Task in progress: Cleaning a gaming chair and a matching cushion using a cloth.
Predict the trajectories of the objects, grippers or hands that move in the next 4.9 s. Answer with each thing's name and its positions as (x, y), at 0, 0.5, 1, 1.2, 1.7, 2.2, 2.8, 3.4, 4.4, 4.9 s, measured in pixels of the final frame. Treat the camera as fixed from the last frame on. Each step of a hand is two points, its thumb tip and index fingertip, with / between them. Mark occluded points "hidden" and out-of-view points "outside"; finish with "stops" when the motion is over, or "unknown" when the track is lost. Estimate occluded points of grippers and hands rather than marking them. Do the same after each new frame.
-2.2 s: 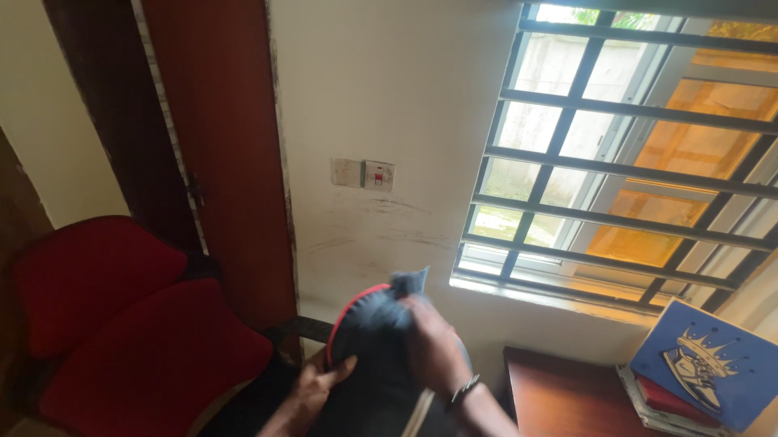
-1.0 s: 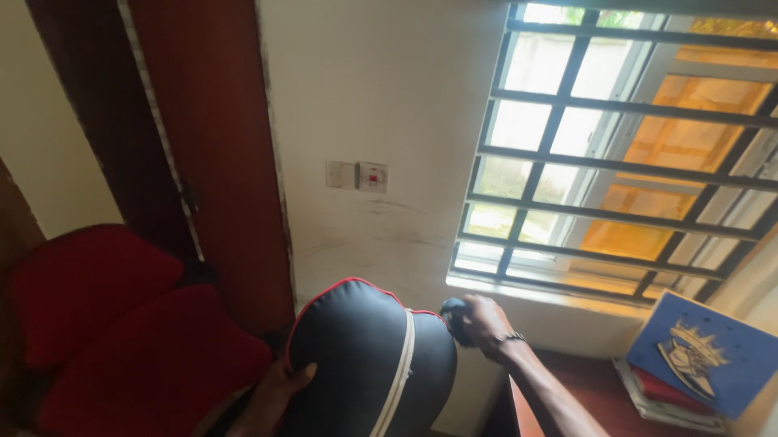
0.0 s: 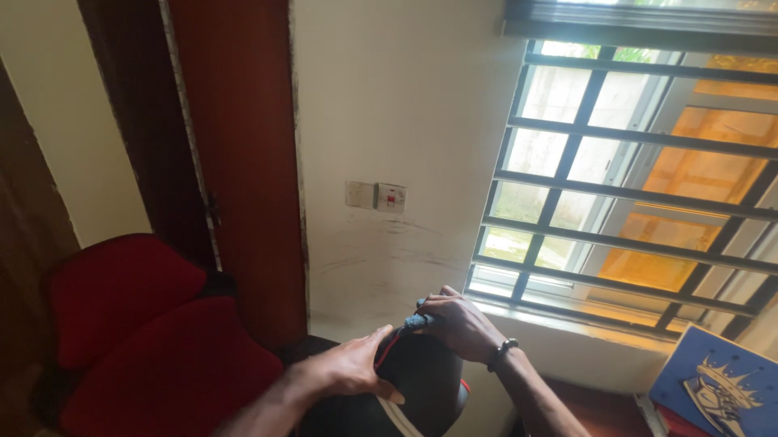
black cushion with red piping: (395, 395) (414, 372) (406, 375) (404, 385) (411, 384) (393, 373) (390, 371) (394, 363) (396, 381) (398, 384)
blue-grey cleaning cloth: (418, 322) (370, 331) (403, 310) (392, 301) (399, 308) (419, 313) (427, 312) (466, 298) (432, 289) (425, 289)
left hand: (397, 398)/(399, 330) (377, 381)/(378, 361) (381, 368)/(379, 348) (380, 367)/(374, 345) (364, 350)/(368, 347) (342, 339)/(347, 350) (334, 347)/(330, 351) (317, 343)/(308, 352) (383, 368)/(381, 335) (380, 379)/(379, 357)
right hand: (418, 333)/(420, 323) (374, 372)/(372, 332) (427, 307)/(425, 292) (411, 313)/(403, 295) (411, 333)/(403, 322) (423, 340)/(417, 319) (442, 320)/(440, 306) (470, 298)/(472, 305) (439, 305)/(432, 290) (440, 307)/(423, 286)

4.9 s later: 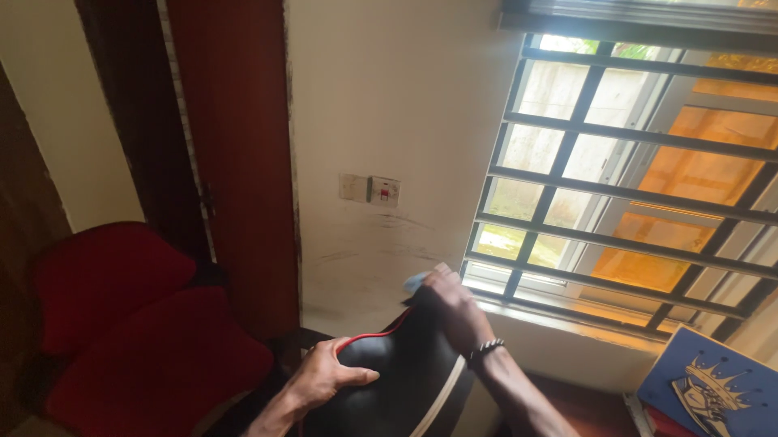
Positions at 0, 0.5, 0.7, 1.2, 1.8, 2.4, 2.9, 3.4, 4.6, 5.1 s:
black cushion with red piping: (389, 382) (393, 378) (393, 372) (392, 368) (391, 369) (381, 368) (380, 368) (394, 375) (487, 428) (477, 430)
blue-grey cleaning cloth: (418, 288) (410, 284) (426, 279) (431, 290) (425, 283) (462, 310) (373, 359) (409, 353) (527, 390) (538, 349)
left hand: (371, 377)/(371, 355) (363, 370)/(369, 348) (361, 366)/(363, 349) (345, 359)/(349, 348) (338, 376)/(335, 357) (322, 375)/(326, 361) (335, 364)/(335, 370) (350, 376)/(346, 387) (438, 343)/(418, 305) (459, 362)/(451, 355)
right hand: (433, 306)/(417, 284) (428, 311)/(413, 289) (439, 308)/(433, 281) (443, 303)/(434, 284) (436, 296)/(431, 272) (471, 323)/(457, 297) (412, 382)/(389, 367) (428, 390)/(408, 374) (518, 409)/(515, 390) (538, 371)/(535, 341)

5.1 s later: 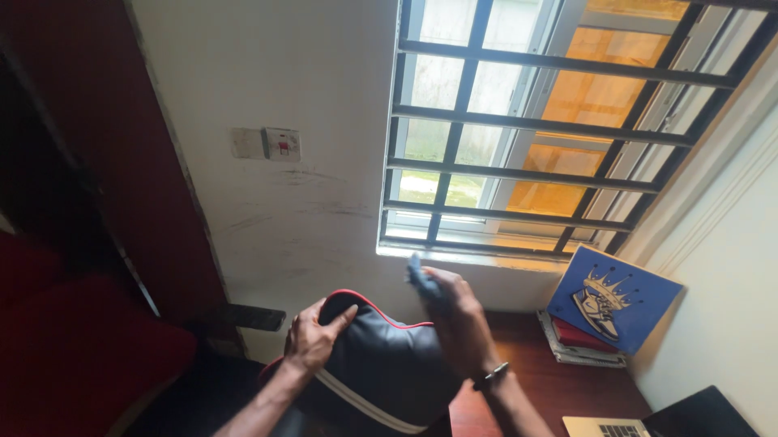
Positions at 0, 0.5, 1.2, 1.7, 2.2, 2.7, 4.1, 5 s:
black cushion with red piping: (377, 370) (357, 363) (384, 356) (383, 359) (344, 361) (293, 390) outside outside
blue-grey cleaning cloth: (425, 285) (389, 310) (450, 404) (466, 361) (424, 333) (310, 355) outside outside
left hand: (355, 309)/(352, 304) (342, 304)/(323, 306) (323, 304)/(327, 303) (290, 300)/(327, 301) (332, 346)/(344, 366) (302, 369)/(313, 365) outside outside
right hand: (427, 306)/(421, 278) (414, 322)/(402, 300) (450, 375)/(437, 390) (462, 368)/(454, 354) (429, 353)/(428, 320) (335, 374)/(318, 345) outside outside

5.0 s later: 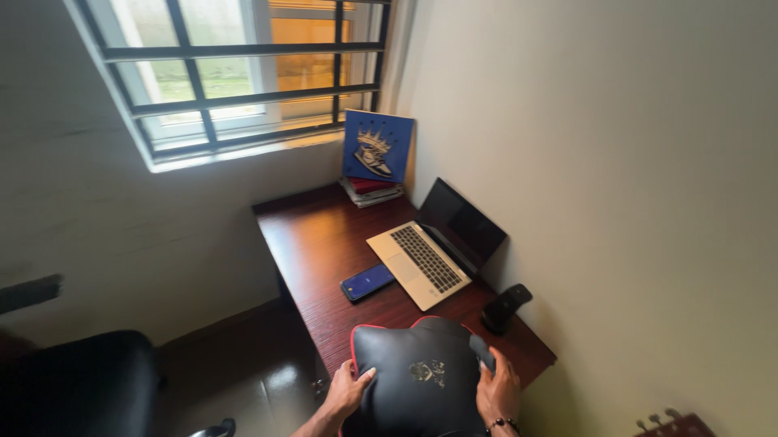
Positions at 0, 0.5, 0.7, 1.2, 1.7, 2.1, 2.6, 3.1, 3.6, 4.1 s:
blue-grey cleaning cloth: (481, 352) (350, 352) (280, 363) outside outside outside outside (16, 336) (7, 338) (19, 298)
red and black gaming chair: (67, 382) (67, 382) (67, 382) (67, 382) (67, 382) (67, 382) (67, 382) outside outside outside
left hand: (372, 370)/(353, 360) (332, 355)/(337, 356) (276, 370)/(283, 369) outside outside outside outside outside (12, 359)/outside (22, 367)/outside
right hand: (482, 366)/(491, 349) (366, 338)/(362, 332) (299, 356)/(294, 351) (165, 411)/(166, 404) outside outside outside outside outside (40, 306)/outside

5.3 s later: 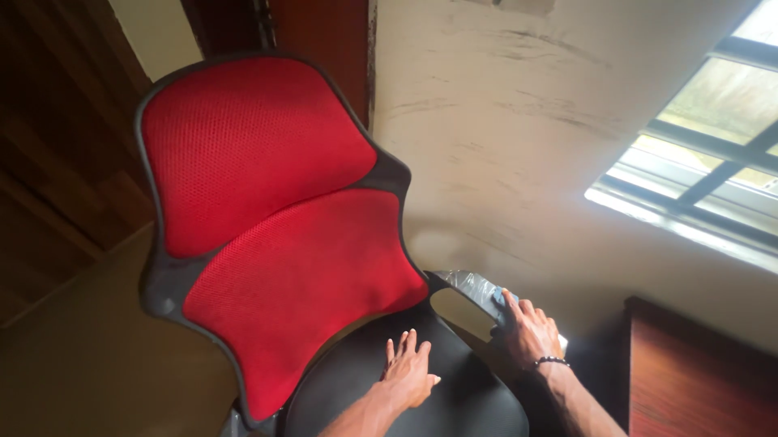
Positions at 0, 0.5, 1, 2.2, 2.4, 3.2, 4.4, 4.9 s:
blue-grey cleaning cloth: (500, 311) (510, 333) (478, 371) (361, 410) (330, 357) (506, 43) (302, 115) (314, 117)
red and black gaming chair: (310, 285) (318, 300) (315, 307) (315, 307) (315, 307) (323, 269) (340, 248) (349, 246)
left hand: (434, 379)/(423, 342) (458, 403)/(443, 362) (471, 403)/(458, 377) (325, 348)/(323, 365) (343, 364)/(352, 374) (255, 188)/(203, 174) (302, 190)/(252, 162) (312, 191)/(269, 160)
right hand: (503, 329)/(507, 288) (507, 339)/(513, 304) (472, 349)/(477, 335) (420, 393)/(425, 393) (399, 372)/(379, 381) (492, 22)/(531, 15) (295, 88)/(303, 77) (320, 93)/(310, 70)

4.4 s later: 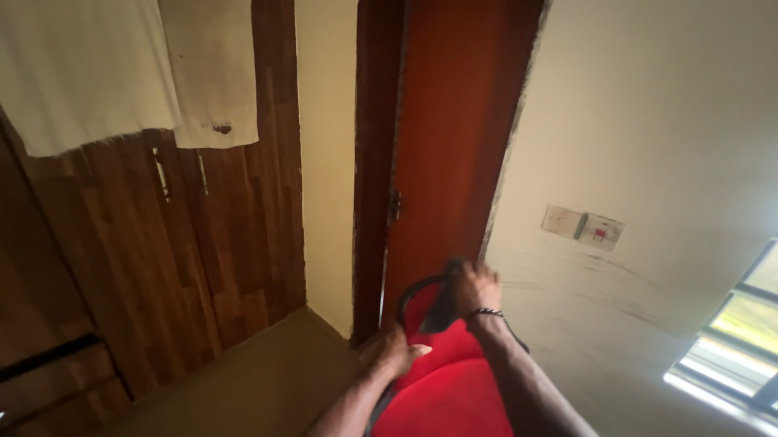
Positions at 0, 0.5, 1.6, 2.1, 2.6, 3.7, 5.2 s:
blue-grey cleaning cloth: (445, 299) (457, 305) (400, 310) (399, 343) (403, 342) (450, 325) (500, 339)
red and black gaming chair: (444, 398) (450, 397) (426, 408) (438, 413) (446, 435) (458, 413) (452, 421)
left hand: (428, 345)/(394, 318) (434, 347)/(403, 317) (411, 361)/(377, 332) (392, 421)/(360, 387) outside (443, 337)/(415, 284) (444, 381)/(437, 290)
right hand: (444, 283)/(448, 275) (463, 291)/(459, 277) (420, 328)/(406, 302) (406, 363)/(383, 343) (418, 350)/(401, 326) (455, 306)/(451, 293) (512, 320)/(518, 317)

